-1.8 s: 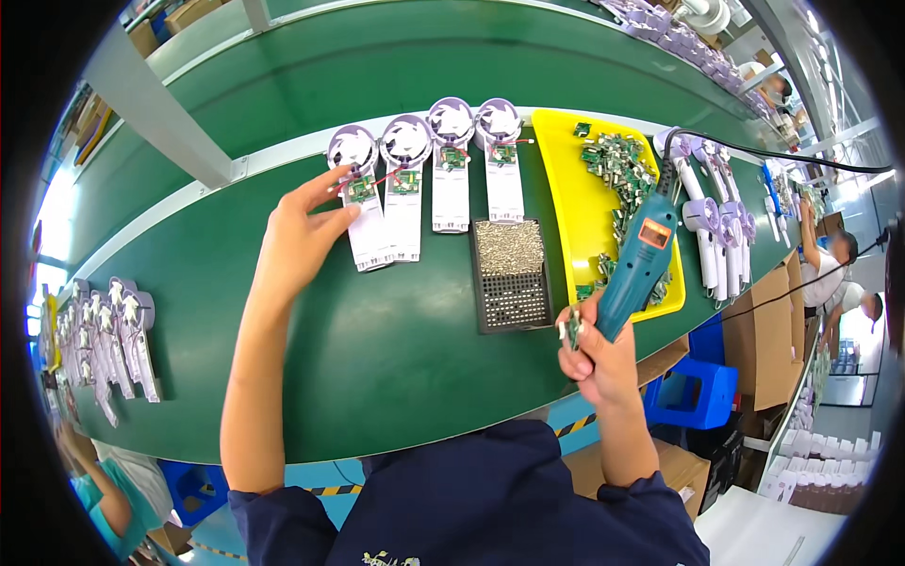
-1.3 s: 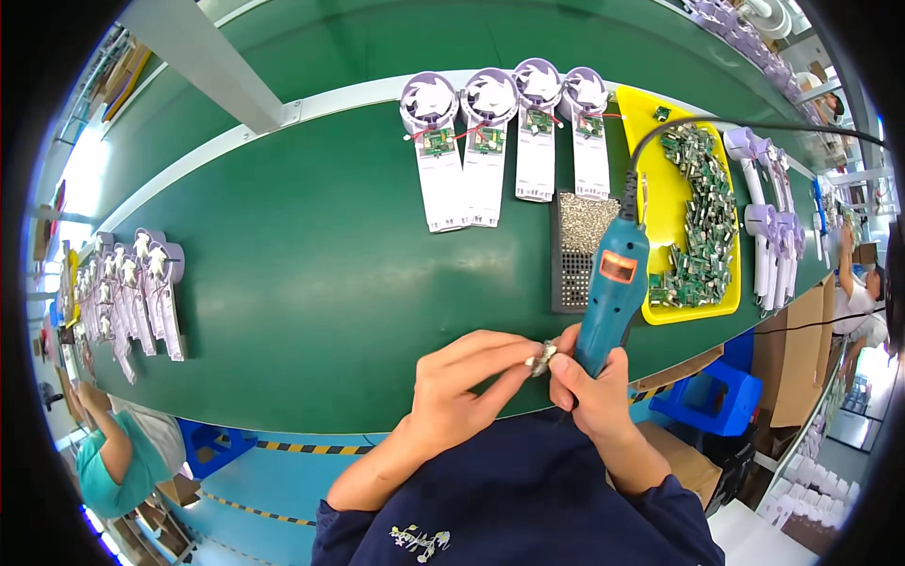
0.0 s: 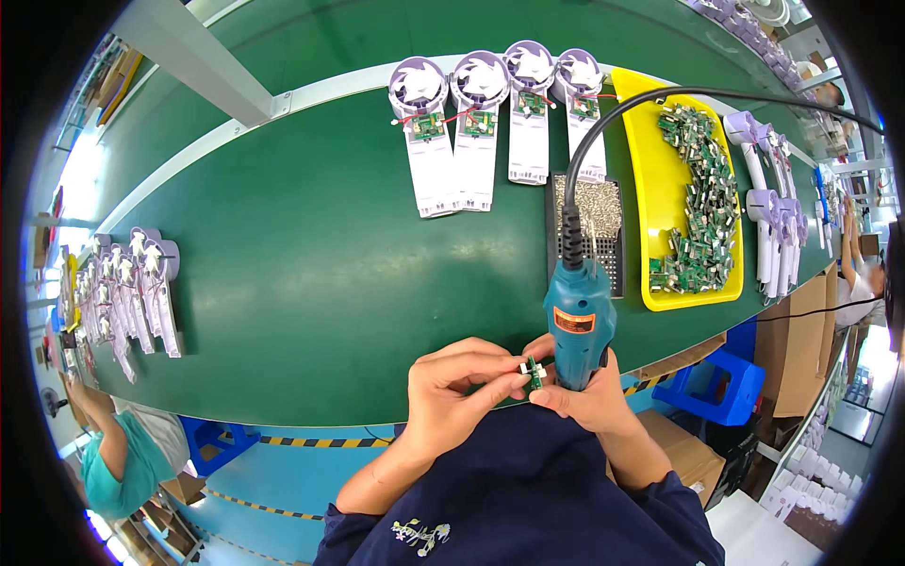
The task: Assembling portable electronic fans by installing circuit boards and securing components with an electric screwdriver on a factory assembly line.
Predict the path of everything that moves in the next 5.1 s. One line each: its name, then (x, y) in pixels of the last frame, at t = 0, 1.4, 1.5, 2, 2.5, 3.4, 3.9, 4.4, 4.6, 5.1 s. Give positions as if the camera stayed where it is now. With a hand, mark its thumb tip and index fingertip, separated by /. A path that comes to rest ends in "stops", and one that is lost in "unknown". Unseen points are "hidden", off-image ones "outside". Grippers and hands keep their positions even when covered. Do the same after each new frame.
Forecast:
teal electric screwdriver: (580, 320) (572, 291) (574, 290) (569, 286) (562, 300) (558, 304) (597, 325) (553, 349) (530, 353) (578, 312)
small green circuit board: (534, 374) (533, 349) (537, 348) (532, 341) (523, 351) (514, 362) (551, 364) (531, 371) (515, 377) (523, 368)
lilac handheld fan housing: (163, 287) (172, 278) (172, 281) (173, 280) (309, 321) (433, 317) (516, 352) (504, 364) (505, 375) (525, 342)
lilac handheld fan housing: hidden (146, 255) (148, 254) (150, 251) (277, 277) (371, 283) stops
lilac handheld fan housing: hidden (126, 288) (129, 284) (132, 287) (231, 322) (317, 315) stops
lilac handheld fan housing: hidden (110, 278) (112, 274) (115, 280) (197, 316) (276, 290) stops
left hand: (517, 380)/(524, 363) (174, 272)/(134, 267) (173, 263)/(135, 260) (176, 277)/(135, 266) (330, 315)/(245, 288) (424, 350)/(430, 332) (496, 360)/(499, 354) (491, 352)/(488, 341) (490, 360)/(488, 347) (501, 367)/(493, 352)
right hand: (529, 397)/(528, 356) (526, 369)/(531, 335) (528, 369)/(533, 336) (529, 360)/(532, 333) (519, 373)/(520, 341) (509, 383)/(510, 344) (549, 388)/(556, 339) (535, 392)/(546, 354) (523, 393)/(536, 355) (533, 373)/(547, 354)

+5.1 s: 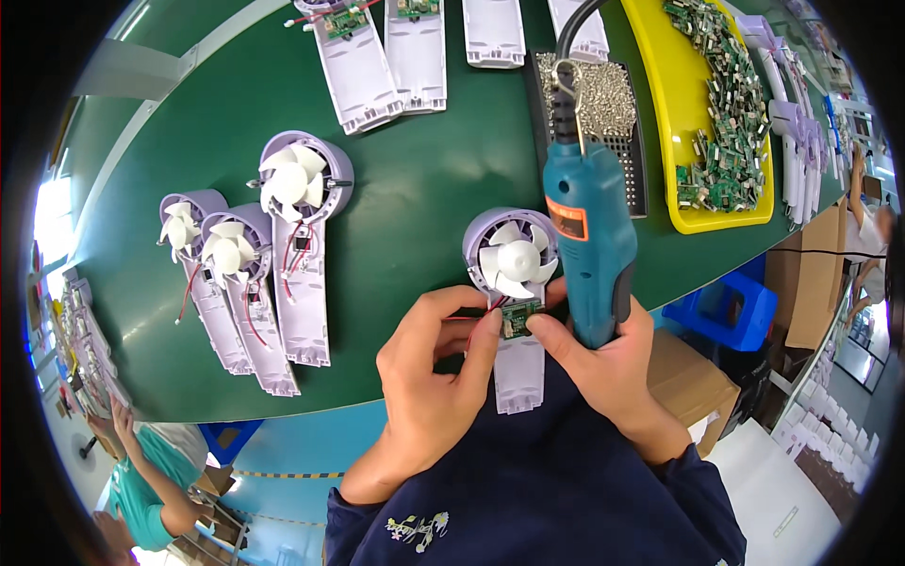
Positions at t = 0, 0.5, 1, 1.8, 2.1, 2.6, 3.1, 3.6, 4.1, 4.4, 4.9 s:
teal electric screwdriver: (588, 238) (569, 240) (540, 242) (539, 257) (796, 240) (818, 203) (812, 196) (834, 266) (763, 355) (748, 400) (805, 331)
small green circuit board: (520, 318) (524, 323) (522, 321) (525, 321) (524, 301) (526, 256) (528, 257) (533, 254) (536, 252) (539, 257) (520, 260)
lilac handheld fan housing: (516, 300) (518, 303) (515, 305) (514, 305) (517, 280) (516, 240) (520, 241) (524, 240) (525, 239) (529, 242) (516, 246)
left hand: (492, 319)/(479, 301) (496, 325)/(479, 304) (496, 323)/(483, 315) (511, 340)/(510, 309) (512, 318)/(509, 286) (516, 277)/(509, 241) (518, 279)/(510, 242) (524, 275)/(518, 239) (526, 276)/(520, 238) (530, 278)/(523, 240) (513, 283)/(511, 244)
right hand: (535, 323)/(551, 296) (531, 323)/(540, 296) (527, 321)/(534, 298) (535, 333)/(541, 299) (791, 310)/(696, 278) (835, 285)/(764, 149) (831, 277)/(753, 140) (852, 347)/(803, 217) (790, 394)/(688, 327) (735, 394)/(663, 343) (822, 367)/(756, 305)

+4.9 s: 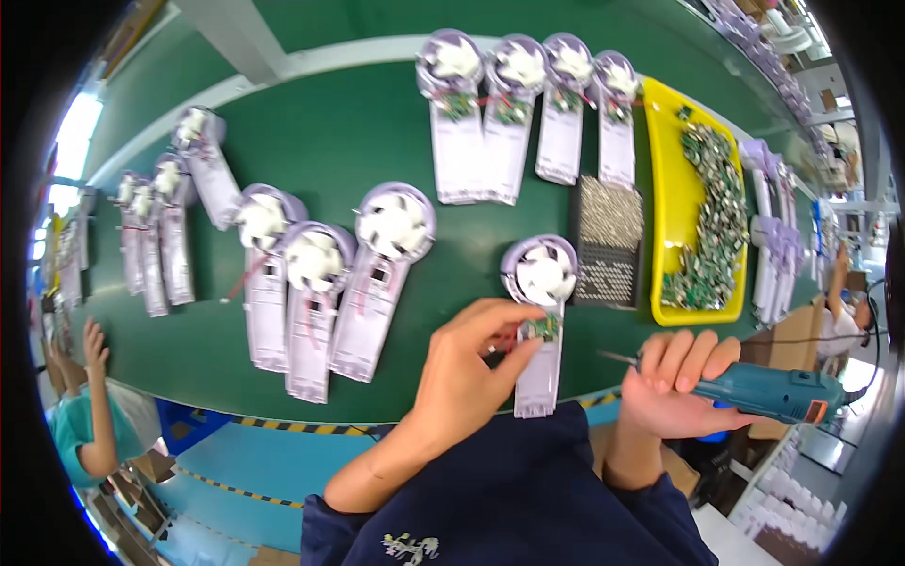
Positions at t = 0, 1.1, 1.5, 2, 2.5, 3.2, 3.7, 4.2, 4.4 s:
teal electric screwdriver: (749, 389) (699, 346) (695, 342) (697, 343) (701, 341) stops
small green circuit board: (540, 328) (391, 82) (392, 81) (444, 183) (517, 337) (528, 369) (529, 369) (536, 365) (537, 360)
lilac handheld fan housing: (539, 317) (390, 85) (391, 86) (361, 60) (513, 328) (525, 357) (524, 355) (533, 350) (533, 347)
left hand: (531, 344)/(536, 315) (379, 78)/(386, 71) (377, 78)/(363, 68) (337, 59)/(340, 52) (487, 352)/(482, 332) (504, 379)/(490, 355) (504, 379)/(489, 367) (517, 387)/(512, 351) (527, 386)/(529, 342)
right hand: (765, 416)/(711, 371) (710, 361)/(664, 351) (706, 358)/(661, 346) (708, 357)/(661, 347) (717, 359)/(668, 345) stops

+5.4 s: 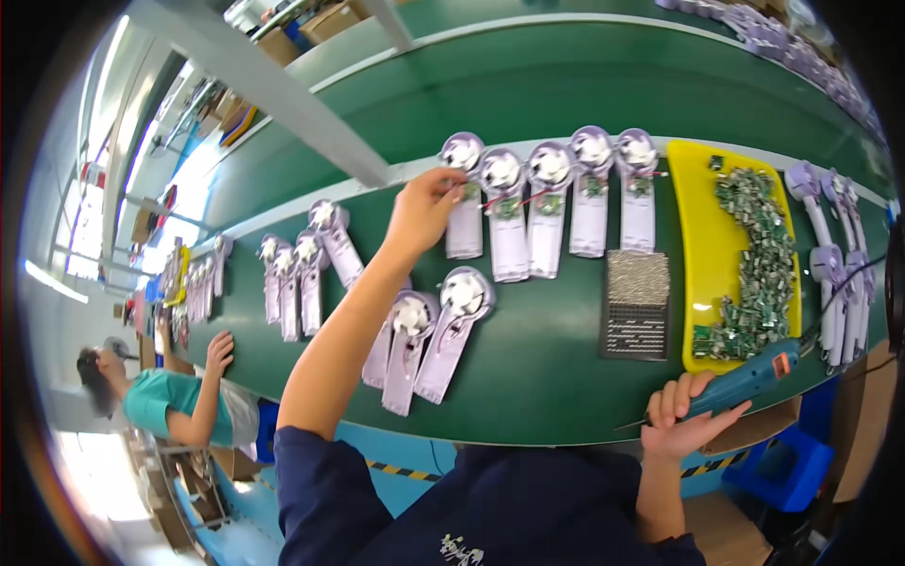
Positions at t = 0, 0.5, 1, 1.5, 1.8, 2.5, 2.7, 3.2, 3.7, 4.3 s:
teal electric screwdriver: (735, 385) (756, 398) (740, 282) (764, 261) (719, 343) (630, 376) (621, 389) (648, 393) (639, 392) (651, 396)
small green circuit board: hidden hidden hidden hidden (620, 412) (567, 432) (562, 430) (587, 439) (588, 451) (586, 451)
lilac handheld fan housing: (452, 330) (452, 330) (467, 322) (512, 359) (514, 344) stops
left hand: (457, 194)/(458, 180) (455, 381)/(439, 331) (476, 350)/(479, 341) (516, 387)/(519, 347) (587, 434)/(587, 376) (559, 436)/(570, 416) (557, 434)/(564, 420) (578, 449)/(579, 427) (575, 466)/(577, 443) (568, 458)/(567, 434)
right hand: (749, 400)/(695, 391) (769, 418)/(712, 398) (732, 324)/(751, 299) (735, 313)/(748, 289) (637, 411)/(650, 368) (572, 431)/(581, 406) (573, 441)/(578, 407) (587, 455)/(586, 416) (588, 470)/(577, 440) (584, 469)/(582, 434)

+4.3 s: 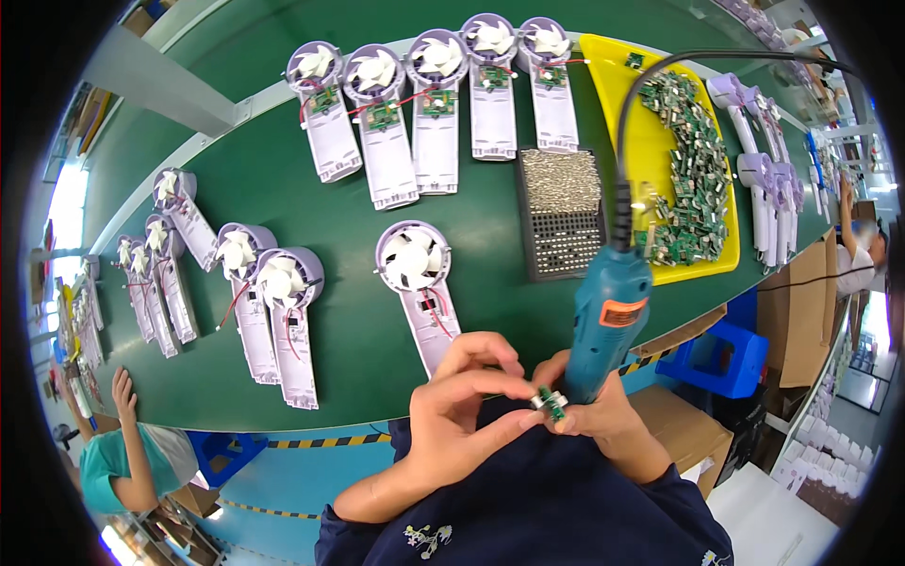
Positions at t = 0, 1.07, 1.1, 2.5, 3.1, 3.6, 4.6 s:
teal electric screwdriver: (608, 323) (570, 264) (559, 259) (506, 263) (471, 290) (454, 277) (450, 246)
small green circuit board: (549, 403) (515, 334) (510, 328) (464, 328) (453, 321) (443, 315) (440, 314)
left hand: (530, 417)/(522, 391) (428, 323)/(429, 306) (426, 323)/(428, 306) (447, 337)/(443, 318) (423, 314)/(416, 296) (425, 311)/(418, 294) (419, 318)/(412, 301)
right hand: (552, 424)/(534, 381) (509, 363)/(507, 309) (505, 358)/(503, 306) (467, 347)/(464, 312) (472, 335)/(470, 291) (466, 330)/(469, 291) (446, 313)/(461, 289)

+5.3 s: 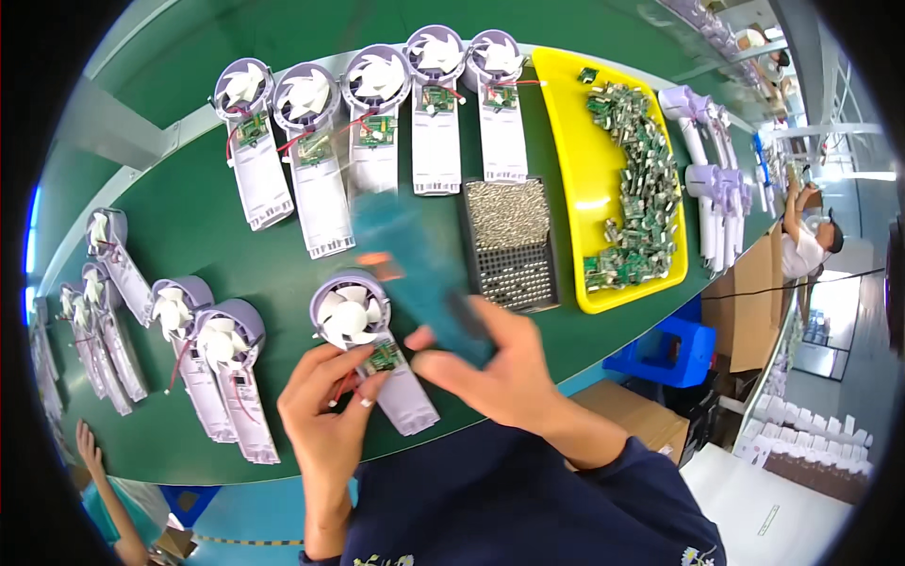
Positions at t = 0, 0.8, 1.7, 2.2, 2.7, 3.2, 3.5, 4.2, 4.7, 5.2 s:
teal electric screwdriver: (421, 280) (686, 282) (678, 227) (679, 293) (711, 292) (667, 416) (647, 422) (739, 344) (699, 207) (713, 231)
small green circuit board: (383, 357) (455, 330) (455, 332) (460, 328) (461, 327) (465, 324) (465, 326) (434, 333) (435, 322) (358, 313)
lilac handheld fan housing: (375, 348) (449, 318) (448, 319) (452, 316) (456, 316) (458, 313) (458, 314) (435, 324) (435, 316) (357, 308)
left hand: (383, 377)/(367, 347) (449, 350)/(441, 319) (448, 352)/(440, 320) (452, 346)/(444, 315) (454, 343)/(447, 313) (460, 342)/(452, 310) (460, 344)/(453, 312) (430, 347)/(430, 315) (431, 333)/(427, 304) (361, 337)/(351, 289)
right hand: (437, 353)/(444, 329) (712, 337)/(587, 258) (714, 272)/(606, 217) (702, 348)/(568, 264) (724, 352)/(610, 270) (615, 413)/(571, 391) (589, 410)/(552, 389) (749, 366)/(701, 322) (694, 225)/(694, 244) (642, 189)/(665, 158)

